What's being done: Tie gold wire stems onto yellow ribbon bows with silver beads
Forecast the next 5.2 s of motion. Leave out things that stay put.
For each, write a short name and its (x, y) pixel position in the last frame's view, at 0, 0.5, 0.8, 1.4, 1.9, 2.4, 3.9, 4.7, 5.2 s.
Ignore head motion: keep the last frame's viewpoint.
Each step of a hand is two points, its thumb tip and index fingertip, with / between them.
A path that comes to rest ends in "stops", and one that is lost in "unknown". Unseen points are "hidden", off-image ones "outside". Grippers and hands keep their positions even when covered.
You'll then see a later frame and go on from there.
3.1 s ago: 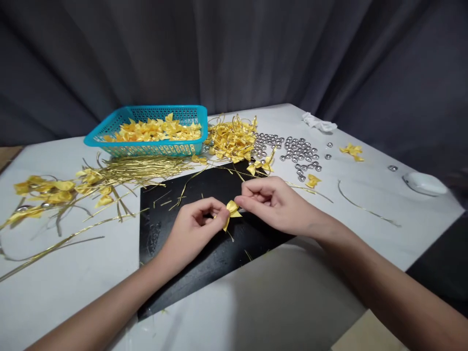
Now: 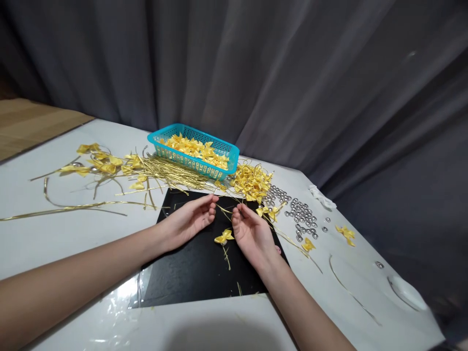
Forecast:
gold wire stem: (228, 197) (225, 212) (224, 220) (222, 222) (222, 222) (226, 222) (226, 224) (224, 225) (231, 214)
left hand: (212, 199)/(217, 200) (219, 215)/(212, 221) (220, 221)/(211, 227) (219, 222)/(210, 229) (221, 222)/(213, 230) (227, 222)/(222, 234) (223, 224)/(221, 235) (223, 225)/(220, 236) (226, 217)/(226, 217)
right hand: (237, 204)/(240, 206) (233, 213)/(233, 218) (228, 218)/(228, 225) (225, 220)/(224, 227) (224, 222)/(225, 227) (225, 220)/(228, 228) (228, 218)/(227, 226) (224, 219)/(226, 226) (239, 215)/(243, 220)

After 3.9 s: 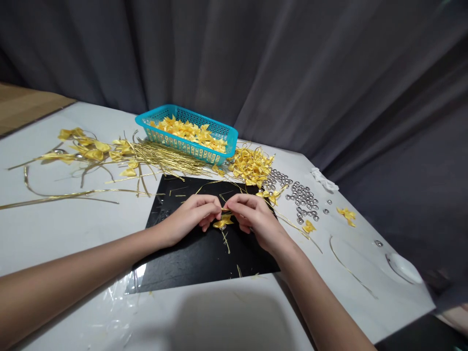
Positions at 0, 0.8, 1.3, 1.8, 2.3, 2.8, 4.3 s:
yellow ribbon bow: (222, 222) (222, 222) (222, 222) (226, 222) (227, 213) stops
gold wire stem: (224, 209) (222, 209) (230, 198) (239, 235) (229, 220) (230, 226) (227, 225)
left hand: (221, 209)/(219, 220) (221, 210)/(218, 221) (224, 201)/(224, 202) (229, 223)/(222, 225) (229, 217)/(224, 214) (225, 214)/(226, 213) (230, 218)/(226, 214)
right hand: (226, 202)/(226, 210) (222, 204)/(224, 211) (238, 199)/(242, 204) (240, 235)/(246, 237) (234, 218)/(234, 222) (226, 212)/(226, 216) (230, 213)/(231, 217)

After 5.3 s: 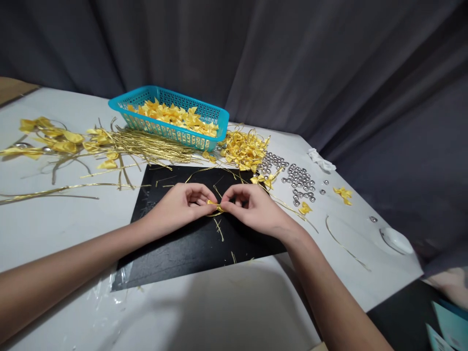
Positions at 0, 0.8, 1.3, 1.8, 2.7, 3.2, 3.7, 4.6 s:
yellow ribbon bow: (216, 205) (214, 202) (214, 203) (218, 208) (214, 197) (212, 189) stops
left hand: (220, 208)/(217, 206) (217, 208)/(212, 205) (218, 208)/(211, 207) (218, 210)/(209, 208) (213, 198)/(205, 198) (209, 189)/(200, 191) stops
right hand: (222, 205)/(221, 209) (217, 205)/(216, 208) (221, 206)/(217, 208) (223, 200)/(211, 204) (221, 204)/(220, 215) (258, 257)/(252, 244) (218, 272)/(215, 276) (225, 209)/(219, 205)

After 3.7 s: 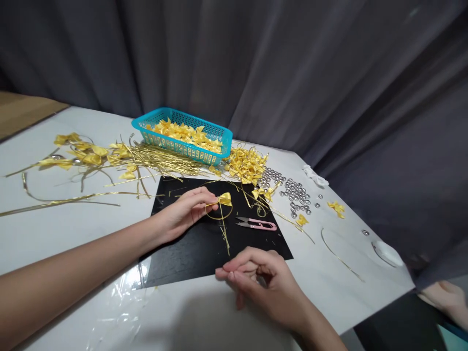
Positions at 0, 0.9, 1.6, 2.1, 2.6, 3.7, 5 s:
yellow ribbon bow: (222, 199) (223, 198) (225, 204) (226, 205) (227, 206) (224, 201) (228, 217)
gold wire stem: (222, 218) (221, 216) (221, 222) (221, 222) (222, 217) (226, 210) (230, 226)
left hand: (218, 200)/(211, 201) (218, 198)/(211, 200) (222, 205)/(213, 206) (221, 205)/(212, 205) (224, 206)/(223, 207) (222, 201)/(221, 202) (227, 219)/(215, 215)
right hand: (229, 271)/(226, 276) (234, 217)/(228, 214) (234, 216)/(229, 221) (235, 217)/(230, 219) (236, 217)/(227, 217) (246, 217)/(245, 221) (256, 224)/(254, 224)

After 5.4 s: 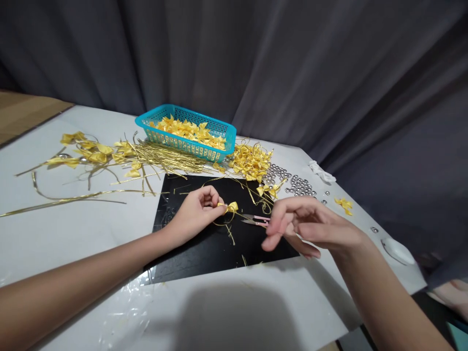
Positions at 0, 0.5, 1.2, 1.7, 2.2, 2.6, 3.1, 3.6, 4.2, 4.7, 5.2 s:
yellow ribbon bow: (230, 207) (230, 202) (227, 197) (232, 204) (233, 208) (231, 211) (235, 213) (237, 216) (237, 219) (233, 207) (230, 197)
gold wire stem: (228, 222) (229, 215) (225, 209) (230, 217) (230, 217) (231, 220) (235, 222) (234, 225) (237, 227) (231, 221) (228, 212)
left hand: (229, 207)/(214, 205) (228, 203)/(212, 202) (226, 197)/(206, 199) (229, 202)/(215, 202) (233, 206)/(218, 204) (234, 213)/(221, 209) (241, 217)/(242, 213) (241, 218)/(239, 217) (235, 224)/(233, 219) (233, 210)/(217, 205) (227, 197)/(208, 200)
right hand: (295, 233)/(272, 235) (253, 198)/(253, 202) (222, 220)/(227, 232) (246, 202)/(243, 205) (243, 206)/(236, 208) (238, 211)/(236, 214) (242, 211)/(242, 217) (242, 214)/(241, 219) (250, 201)/(242, 202) (254, 204)/(257, 202) (230, 227)/(234, 234)

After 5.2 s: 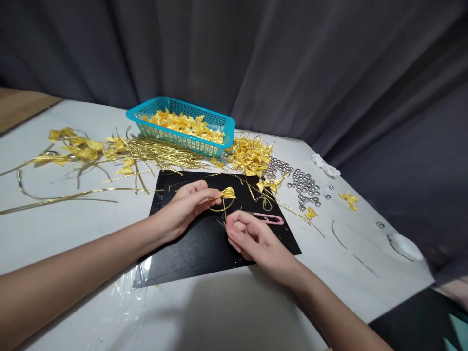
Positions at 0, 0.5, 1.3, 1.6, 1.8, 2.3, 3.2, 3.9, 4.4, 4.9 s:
yellow ribbon bow: (226, 193) (231, 200) (232, 201) (233, 204) (234, 205) stops
gold wire stem: (224, 210) (226, 216) (227, 215) (227, 217) (228, 218) (228, 220) (229, 220) (229, 218) stops
left hand: (223, 193)/(202, 198) (227, 199)/(203, 201) (227, 200)/(202, 202) (228, 204)/(223, 199) (227, 207)/(227, 204) (230, 207)/(230, 200) (230, 206)/(231, 204) stops
right hand: (225, 226)/(229, 233) (236, 218)/(235, 225) (240, 216)/(236, 221) (241, 217)/(238, 222) (243, 217)/(239, 222) (242, 217)/(237, 224) (245, 217)/(241, 224) (242, 217)/(236, 222) stops

